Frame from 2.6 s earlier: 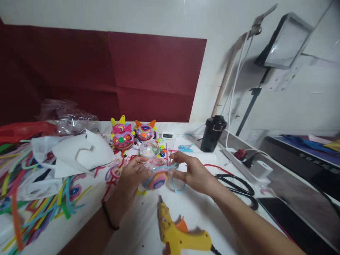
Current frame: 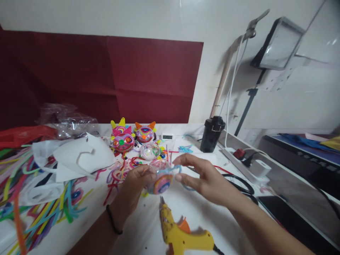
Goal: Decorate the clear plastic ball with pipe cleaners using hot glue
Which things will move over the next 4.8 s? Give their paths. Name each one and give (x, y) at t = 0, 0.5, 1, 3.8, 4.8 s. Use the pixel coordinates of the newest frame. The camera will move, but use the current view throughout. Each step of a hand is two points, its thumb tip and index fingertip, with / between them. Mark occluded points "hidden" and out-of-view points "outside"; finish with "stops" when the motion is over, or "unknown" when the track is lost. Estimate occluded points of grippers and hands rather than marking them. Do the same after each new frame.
clear plastic ball with colorful rings: (159, 178) (153, 172) hidden (149, 163) (157, 166)
yellow hot glue gun: (178, 235) (174, 233) (177, 232) (195, 228) (202, 200)
light blue pipe cleaner: (180, 172) (172, 154) (173, 178) (164, 170) (175, 175)
left hand: (160, 176)/(157, 177) (151, 169)/(146, 173) unknown
right hand: (175, 178)/(173, 168) (179, 244)/(180, 230) (182, 186)/(173, 177) (196, 233)/(197, 229) (198, 207)/(192, 210)

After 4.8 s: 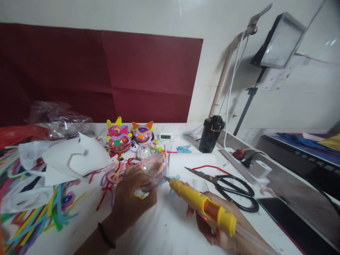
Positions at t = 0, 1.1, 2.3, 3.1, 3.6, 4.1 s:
yellow hot glue gun: (202, 206) (199, 214) (201, 207) (206, 201) (204, 210) (206, 210)
light blue pipe cleaner: (173, 179) (175, 181) hidden (178, 196) (177, 198) (177, 199)
right hand: (197, 215)/(190, 217) (203, 246)/(197, 228) (219, 238)/(201, 221) (222, 233)/(204, 215) (217, 249)/(204, 222) (222, 250)/(207, 225)

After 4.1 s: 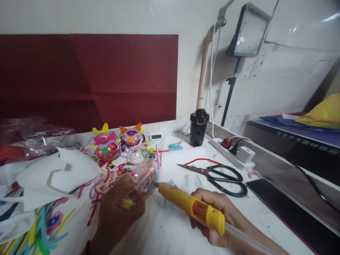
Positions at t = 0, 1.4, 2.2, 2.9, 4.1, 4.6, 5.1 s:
clear plastic ball with colorful rings: (144, 175) (145, 176) (145, 177) (137, 177) (142, 181) stops
yellow hot glue gun: (191, 208) (190, 216) (188, 228) (163, 244) (167, 242) stops
light blue pipe cleaner: (166, 201) (167, 186) (168, 185) (154, 191) (167, 190) (168, 183) (169, 186)
left hand: (138, 190)/(134, 198) (138, 192)/(136, 198) (138, 192)/(137, 199) (131, 183)/(129, 185) (135, 185)/(131, 188) (135, 185)/(131, 185) (136, 188)/(130, 186)
right hand: (206, 246)/(195, 222) (199, 244)/(195, 229) (187, 247)/(191, 234) outside/(168, 237) (146, 172)/(155, 173) (146, 174)/(155, 170) (147, 175)/(157, 168)

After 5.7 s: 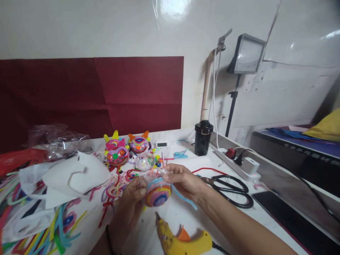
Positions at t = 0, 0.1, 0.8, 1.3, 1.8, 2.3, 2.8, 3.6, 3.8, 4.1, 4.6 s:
clear plastic ball with colorful rings: (157, 188) (158, 188) (156, 193) (157, 195) (156, 196) (158, 194) (157, 192) (162, 195) (162, 195) (161, 194) (163, 191)
light blue pipe cleaner: (181, 196) (183, 197) (178, 203) (178, 204) (177, 205) (178, 204) (177, 205) (181, 212) stops
left hand: (149, 189)/(149, 181) (150, 189)/(149, 178) (155, 190)/(153, 186) (155, 193)/(155, 186) (154, 194)/(153, 184) (156, 192)/(155, 184) (152, 190)/(151, 181) (156, 197)/(156, 183) (157, 200)/(158, 184) (158, 200)/(158, 181) (156, 191)/(151, 177)
right hand: (163, 179)/(166, 175) (163, 179)/(166, 174) (158, 189)/(163, 180) (158, 190)/(163, 182) (158, 191)/(164, 183) (158, 187)/(165, 181) (156, 184)/(163, 180) (164, 191)/(169, 185) (165, 191)/(168, 184) (165, 192)/(169, 184) (164, 193)/(171, 183)

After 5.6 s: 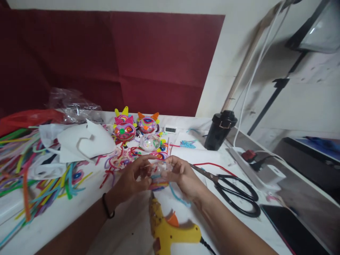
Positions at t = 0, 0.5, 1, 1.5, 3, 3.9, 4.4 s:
clear plastic ball with colorful rings: (158, 176) (153, 176) (155, 172) (162, 166) (161, 170) (160, 166) (159, 166)
light blue pipe cleaner: (177, 197) (175, 182) (174, 166) (177, 165) (170, 157) (168, 156) (188, 170)
left hand: (154, 180)/(157, 159) (149, 180)/(152, 162) (151, 173)/(158, 163) (158, 166)/(163, 157) (159, 173)/(165, 158) (157, 169)/(160, 149) (156, 167)/(158, 149)
right hand: (159, 174)/(166, 167) (153, 172)/(155, 161) (156, 162)/(153, 150) (172, 153)/(172, 150) (171, 157)/(167, 159) (170, 157)/(169, 158) (164, 157)/(169, 155)

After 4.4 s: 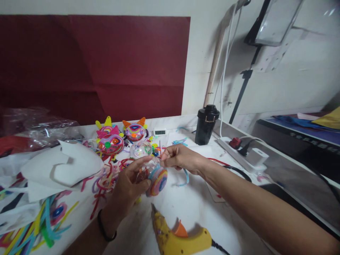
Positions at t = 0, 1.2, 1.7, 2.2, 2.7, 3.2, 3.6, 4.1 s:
yellow hot glue gun: (174, 241) (167, 240) (170, 234) (173, 226) (172, 222) (171, 220) (169, 222) (165, 222)
light blue pipe cleaner: (186, 175) (158, 159) (153, 158) stops
left hand: (153, 180)/(151, 158) (150, 175)/(152, 164) (148, 173)/(151, 164) (145, 173)/(151, 166) stops
right hand: (159, 166)/(164, 163) (176, 243)/(168, 237) unknown

